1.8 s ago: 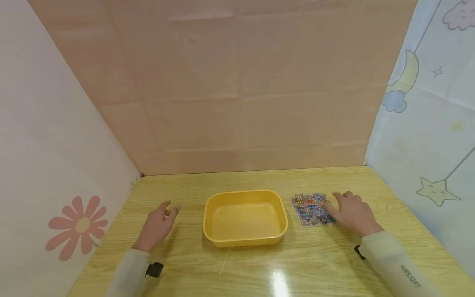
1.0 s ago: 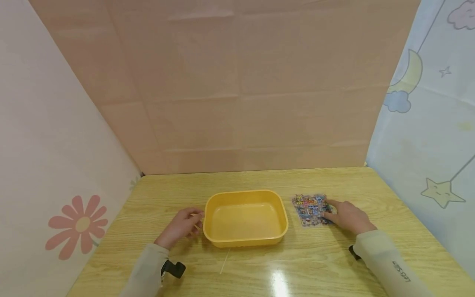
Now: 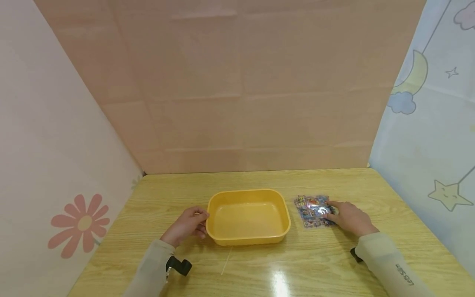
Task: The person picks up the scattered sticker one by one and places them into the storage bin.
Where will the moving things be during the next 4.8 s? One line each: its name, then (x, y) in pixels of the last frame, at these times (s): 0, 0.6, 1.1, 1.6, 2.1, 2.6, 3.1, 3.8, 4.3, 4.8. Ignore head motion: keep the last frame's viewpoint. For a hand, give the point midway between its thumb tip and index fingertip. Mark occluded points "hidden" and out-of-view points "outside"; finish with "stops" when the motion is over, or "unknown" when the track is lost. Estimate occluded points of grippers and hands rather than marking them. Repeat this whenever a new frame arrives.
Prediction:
clear sticker sheet with blue and orange cartoons: (315, 210) (315, 209) (318, 208) (318, 200) (312, 192) (300, 193) (292, 201) (283, 208) (275, 210) (266, 216)
right hand: (331, 211) (339, 210) (343, 205) (342, 194) (334, 187) (321, 189) (314, 193) (302, 200) (292, 203) (284, 204)

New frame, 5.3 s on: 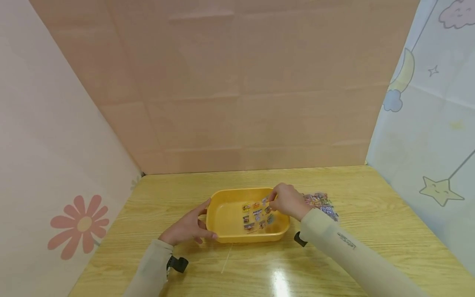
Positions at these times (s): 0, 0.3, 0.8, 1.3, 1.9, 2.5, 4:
right hand: (275, 207) (274, 209) (273, 211) (273, 212) (277, 216) (272, 202) (324, 203)

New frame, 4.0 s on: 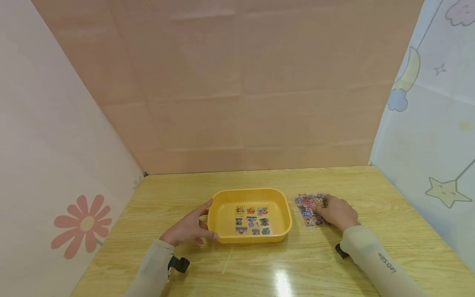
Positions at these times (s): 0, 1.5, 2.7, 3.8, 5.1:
right hand: (326, 204) (327, 204) (332, 209) (338, 208) (333, 194)

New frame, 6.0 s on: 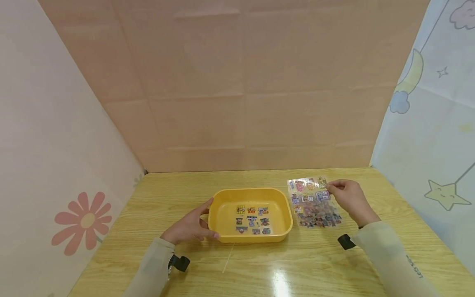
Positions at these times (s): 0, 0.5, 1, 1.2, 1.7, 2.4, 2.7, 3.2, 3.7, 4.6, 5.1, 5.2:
clear sticker sheet with pink and purple cartoons: (310, 196) (309, 193) (302, 194) (299, 196) (285, 200) (271, 204) (265, 207) (260, 213) (257, 215) (254, 218) stops
right hand: (332, 186) (332, 183) (323, 185) (318, 186) (304, 190) (289, 195) (283, 197) (277, 202) (275, 204) (272, 215) stops

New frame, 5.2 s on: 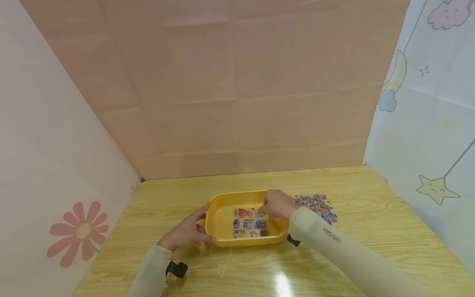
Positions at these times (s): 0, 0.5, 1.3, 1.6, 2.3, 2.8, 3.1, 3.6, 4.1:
right hand: (267, 215) (282, 200) (320, 203) (325, 205) (325, 205) (325, 205) (324, 206) (328, 206) (332, 208)

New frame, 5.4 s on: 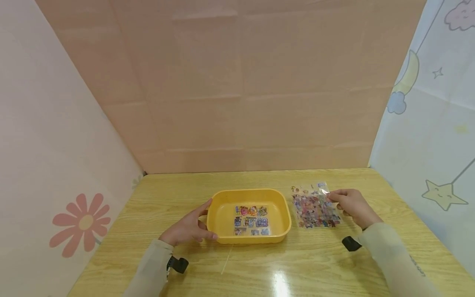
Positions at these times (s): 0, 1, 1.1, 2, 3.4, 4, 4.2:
clear sticker sheet with small colorful figures: (311, 200) (293, 195) (290, 195) (268, 203) (253, 214) stops
right hand: (334, 197) (314, 193) (311, 193) (288, 198) (271, 211) (274, 214) (276, 213)

